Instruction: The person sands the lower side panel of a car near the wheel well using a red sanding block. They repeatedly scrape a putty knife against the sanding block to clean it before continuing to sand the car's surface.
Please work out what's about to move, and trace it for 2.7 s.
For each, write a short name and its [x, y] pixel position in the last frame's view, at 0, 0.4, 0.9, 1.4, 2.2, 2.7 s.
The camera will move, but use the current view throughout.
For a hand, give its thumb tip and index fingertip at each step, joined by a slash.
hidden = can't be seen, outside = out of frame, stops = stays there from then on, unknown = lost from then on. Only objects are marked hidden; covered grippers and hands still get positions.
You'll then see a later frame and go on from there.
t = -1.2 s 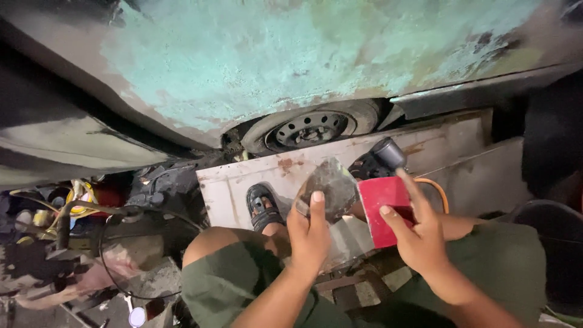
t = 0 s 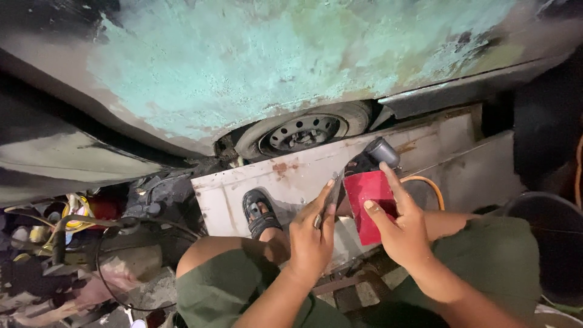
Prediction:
red sanding block: [371, 206] [383, 192] [359, 202] [315, 185] [334, 202] [332, 209]
metal putty knife: [331, 198] [329, 201] [333, 206] [349, 203] [391, 195] [379, 204]
left hand: [331, 208]/[330, 185] [321, 194]/[301, 172] [329, 204]/[332, 202] [311, 194]/[317, 187] [323, 220]/[321, 205] [326, 211]/[334, 207]
right hand: [370, 203]/[384, 166] [388, 194]/[405, 157] [368, 208]/[386, 166] [363, 219]/[367, 228] [411, 198]/[413, 189] [398, 203]/[402, 194]

